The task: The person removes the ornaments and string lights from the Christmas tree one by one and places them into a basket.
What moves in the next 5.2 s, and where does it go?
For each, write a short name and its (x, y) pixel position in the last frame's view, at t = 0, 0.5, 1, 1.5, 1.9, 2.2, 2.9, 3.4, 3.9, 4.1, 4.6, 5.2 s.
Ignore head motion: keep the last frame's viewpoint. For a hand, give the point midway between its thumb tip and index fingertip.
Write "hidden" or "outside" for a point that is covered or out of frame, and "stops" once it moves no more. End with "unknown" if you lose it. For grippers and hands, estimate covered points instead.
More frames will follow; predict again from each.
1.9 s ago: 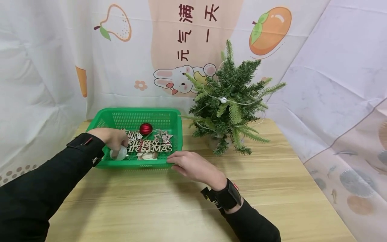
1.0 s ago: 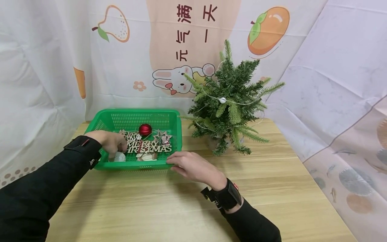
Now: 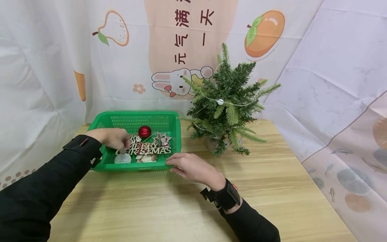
string lights: (224, 104) (224, 104) (224, 104) (224, 104) (224, 104) (224, 104) (239, 106) (238, 106) (232, 110) (230, 111) (226, 109) (218, 112)
left hand: (128, 152) (144, 143) (167, 141) (184, 143) (203, 128) (217, 118) (235, 112) (237, 114) (229, 109) (227, 106) (222, 105) (210, 108)
right hand: (171, 169) (177, 162) (198, 149) (228, 134) (255, 115) (260, 107) (257, 100) (256, 104) (253, 109) (246, 113) (234, 120) (233, 121)

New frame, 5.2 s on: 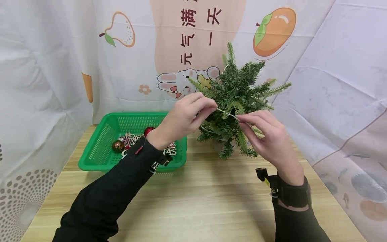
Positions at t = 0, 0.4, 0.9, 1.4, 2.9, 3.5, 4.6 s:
string lights: (226, 113) (221, 114) (222, 109) (223, 83) (220, 77) (221, 73) (225, 75)
left hand: (218, 109) (209, 110) (208, 100) (206, 83) (208, 76) (208, 67) (213, 70)
right hand: (243, 122) (244, 121) (247, 116) (250, 86) (240, 67) (274, 71) (265, 82)

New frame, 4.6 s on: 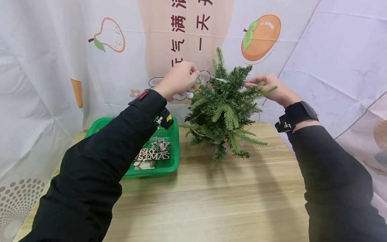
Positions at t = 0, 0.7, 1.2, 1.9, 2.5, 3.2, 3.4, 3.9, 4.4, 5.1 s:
string lights: (215, 79) (213, 71) (225, 57) (239, 66) (233, 84) (214, 125) (213, 127) (210, 138) (211, 135) (211, 139)
left hand: (203, 74) (209, 57) (219, 50) (235, 58) (224, 80) (203, 122) (200, 130) (196, 139) (197, 137) (201, 141)
right hand: (253, 85) (265, 64) (280, 60) (302, 69) (298, 100) (272, 131) (268, 135) (267, 139) (260, 136) (251, 140)

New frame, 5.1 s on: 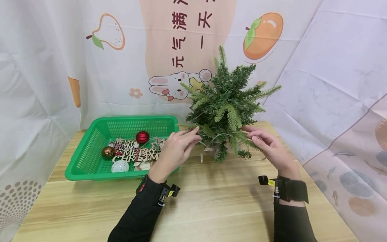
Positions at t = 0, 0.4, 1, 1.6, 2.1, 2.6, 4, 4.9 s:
right hand: (254, 140) (254, 134) (255, 137) (263, 143) (265, 137) (268, 127) (268, 146) (272, 151)

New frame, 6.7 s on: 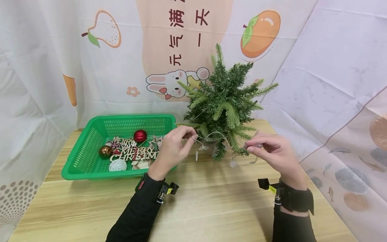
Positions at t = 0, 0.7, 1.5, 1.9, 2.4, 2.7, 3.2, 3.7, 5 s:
string lights: (212, 136) (206, 141) (194, 147) (192, 151) (189, 153) (187, 151) (186, 146) (178, 142) (167, 122)
left hand: (199, 136) (196, 135) (195, 140) (200, 142) (198, 147) (197, 141) (192, 133) (182, 126) (179, 107)
right hand: (252, 148) (249, 141) (219, 144) (213, 148) (212, 148) (212, 149) (211, 150) (226, 147) (266, 118)

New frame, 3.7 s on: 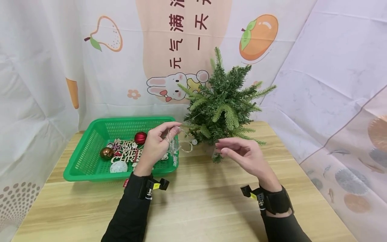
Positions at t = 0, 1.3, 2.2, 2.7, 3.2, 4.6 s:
string lights: (178, 143) (167, 124) (171, 114) (170, 110) (170, 105) (176, 100)
left hand: (181, 127) (178, 109) (175, 104) (177, 98) (180, 92) (178, 88)
right hand: (225, 148) (265, 119) (258, 100) (259, 101) (259, 100) (251, 94)

